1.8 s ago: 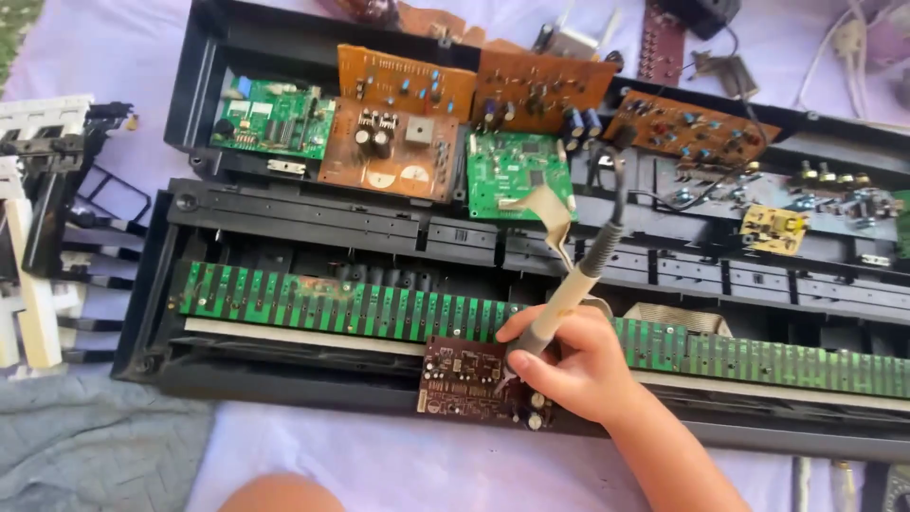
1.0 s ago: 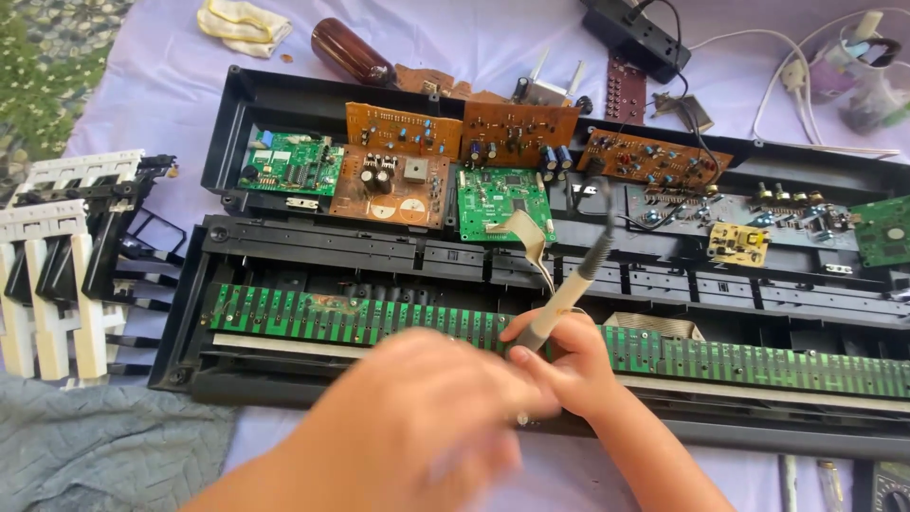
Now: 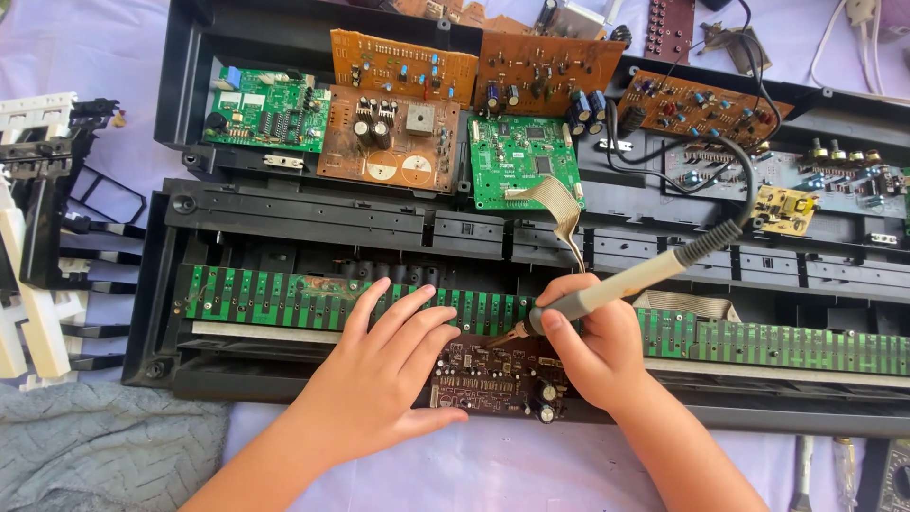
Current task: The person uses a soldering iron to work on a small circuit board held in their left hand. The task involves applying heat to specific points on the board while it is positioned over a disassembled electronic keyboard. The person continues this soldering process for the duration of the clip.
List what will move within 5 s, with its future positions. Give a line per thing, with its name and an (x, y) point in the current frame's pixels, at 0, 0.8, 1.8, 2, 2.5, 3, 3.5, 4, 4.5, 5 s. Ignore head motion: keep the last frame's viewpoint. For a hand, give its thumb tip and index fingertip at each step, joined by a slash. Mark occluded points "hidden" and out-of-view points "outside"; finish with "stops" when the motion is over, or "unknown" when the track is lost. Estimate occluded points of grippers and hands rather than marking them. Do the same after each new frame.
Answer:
soldering iron: (614, 289) (619, 276) (609, 270) (620, 272) (642, 303) (625, 352) (648, 346) (640, 337) (637, 319) (653, 327)
right hand: (551, 313)/(545, 308) (561, 301)/(556, 307) (557, 296)/(552, 302) (558, 296)/(549, 296) (572, 320)/(562, 314) (544, 362)/(543, 341) (564, 355)/(568, 342) (562, 347)/(571, 338) (561, 335)/(574, 334) (563, 339)/(573, 331)

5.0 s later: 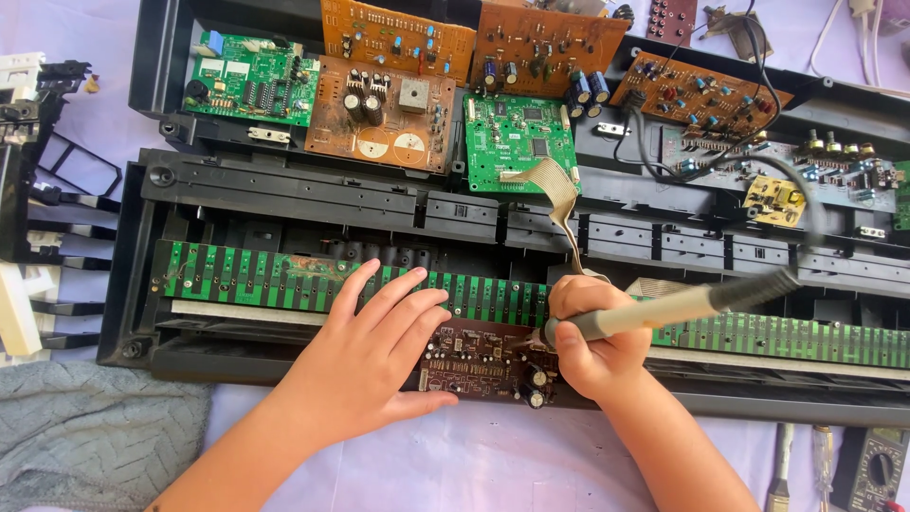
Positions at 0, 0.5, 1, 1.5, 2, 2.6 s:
soldering iron: (647, 314) (620, 358) (602, 343) (607, 354) (606, 321) (607, 311)
right hand: (557, 325)/(566, 317) (544, 363)/(536, 336) (520, 358)/(515, 333) (526, 368)/(520, 335) (528, 348)/(519, 314) (530, 335)/(524, 305)

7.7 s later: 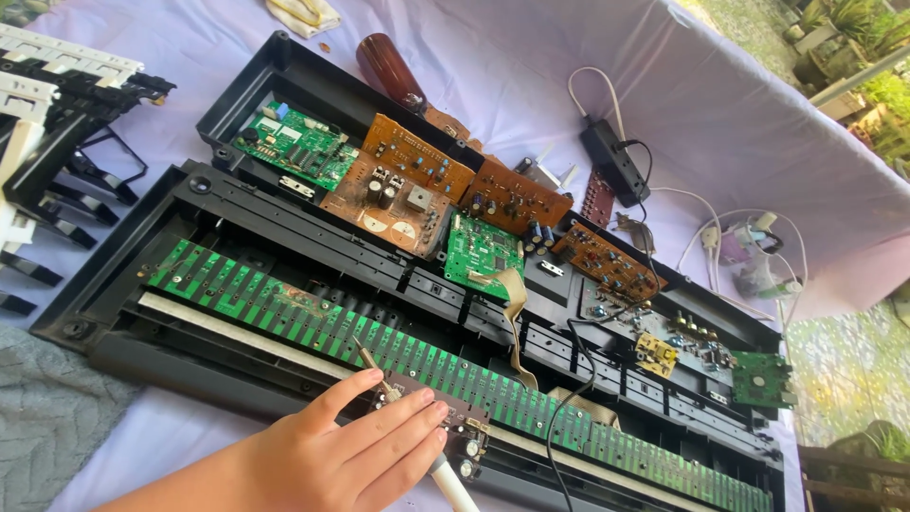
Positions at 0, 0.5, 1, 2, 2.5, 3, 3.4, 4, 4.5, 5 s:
soldering iron: (444, 476) (444, 476) (444, 476) (501, 289) (509, 285) (507, 314) (506, 329) (512, 335) (502, 324) (502, 336)
small dark brown circuit board: (441, 424) (453, 436) (435, 440) (433, 432) (426, 425) stops
left hand: (420, 472)/(438, 438) (425, 447)/(435, 421) (405, 410)/(419, 390) (388, 411)/(381, 352) (386, 456)/(387, 366) (387, 460)/(384, 366) stops

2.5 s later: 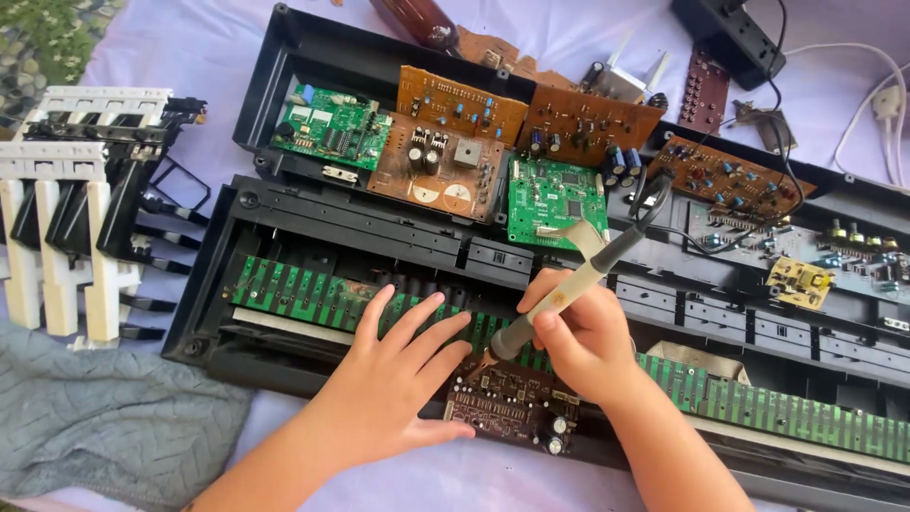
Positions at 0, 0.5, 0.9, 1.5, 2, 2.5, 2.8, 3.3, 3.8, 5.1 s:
soldering iron: (559, 300) (559, 340) (553, 372) (564, 375) (553, 355) (549, 381) (545, 413) (552, 410) (561, 406) (568, 375)
right hand: (542, 313)/(525, 313) (509, 362)/(516, 350) (506, 388)/(512, 370) (513, 386)/(515, 369) (520, 367)/(520, 357) (515, 393)/(519, 376) (502, 414)/(505, 394) (511, 414)/(512, 400) (522, 407)/(527, 401) (522, 388)/(536, 395)

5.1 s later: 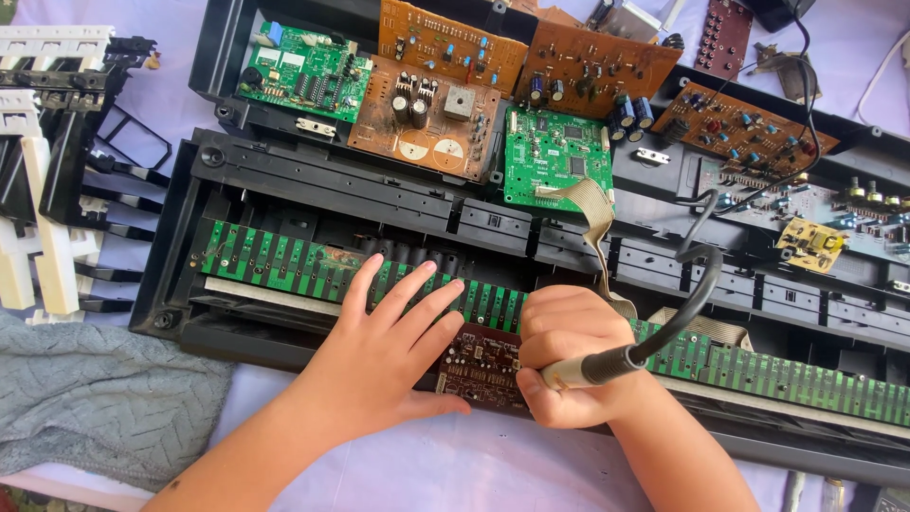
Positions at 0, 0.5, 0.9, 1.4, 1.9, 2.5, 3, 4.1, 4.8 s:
soldering iron: (573, 373) (568, 363) (578, 364) (579, 373) (577, 372) (568, 371) (593, 339) (564, 345) (569, 337)
right hand: (517, 368)/(531, 373) (516, 358)/(535, 369) (521, 359)/(534, 368) (521, 367)/(532, 371) (517, 363)/(529, 369) (505, 363)/(524, 364) (523, 346)/(537, 355) (505, 350)/(522, 357) (508, 341)/(524, 353)

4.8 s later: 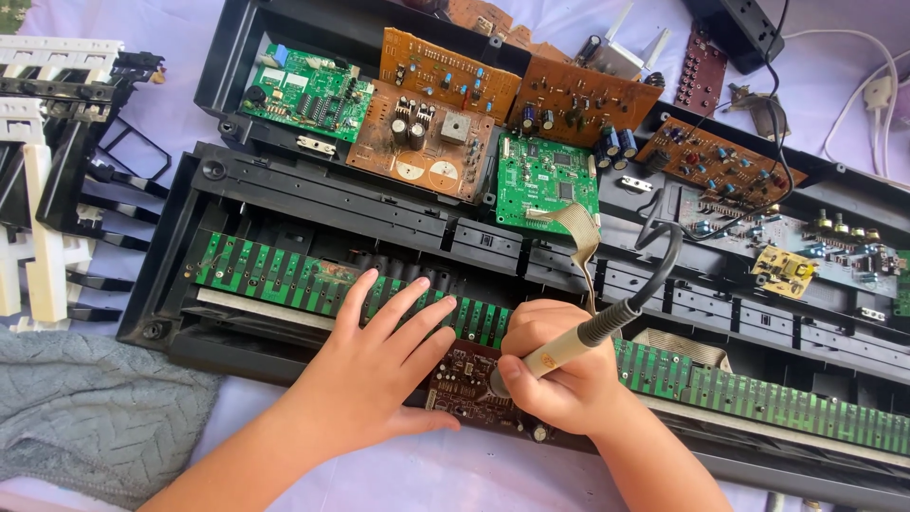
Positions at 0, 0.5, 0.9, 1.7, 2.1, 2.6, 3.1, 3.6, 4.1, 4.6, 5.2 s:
soldering iron: (557, 353) (554, 346) (551, 345) (551, 345) (548, 346) (547, 341) (546, 344) (544, 347) (542, 342) (555, 354) (553, 354)
small dark brown circuit board: (483, 390) (486, 391) (485, 389) (486, 391) (488, 392) (489, 394) (489, 395) (487, 395) (489, 400) (504, 413) (508, 417)
left hand: (461, 425)/(445, 331) (452, 396)/(457, 388) (455, 398)/(458, 393) (446, 395)/(462, 393) (451, 388)/(461, 395) (455, 391)/(461, 397) (448, 400)/(460, 396) (452, 390)/(460, 394) (455, 385)/(461, 391) (488, 414)/(491, 399) (483, 407)/(490, 400)
right hand: (499, 355)/(514, 368) (501, 348)/(516, 365) (502, 346)/(515, 362) (501, 346)/(517, 360) (502, 346)/(517, 360) (500, 344)/(520, 359) (499, 345)/(523, 359) (499, 346)/(526, 361) (499, 344)/(523, 358) (513, 345)/(534, 362) (513, 344)/(538, 364)

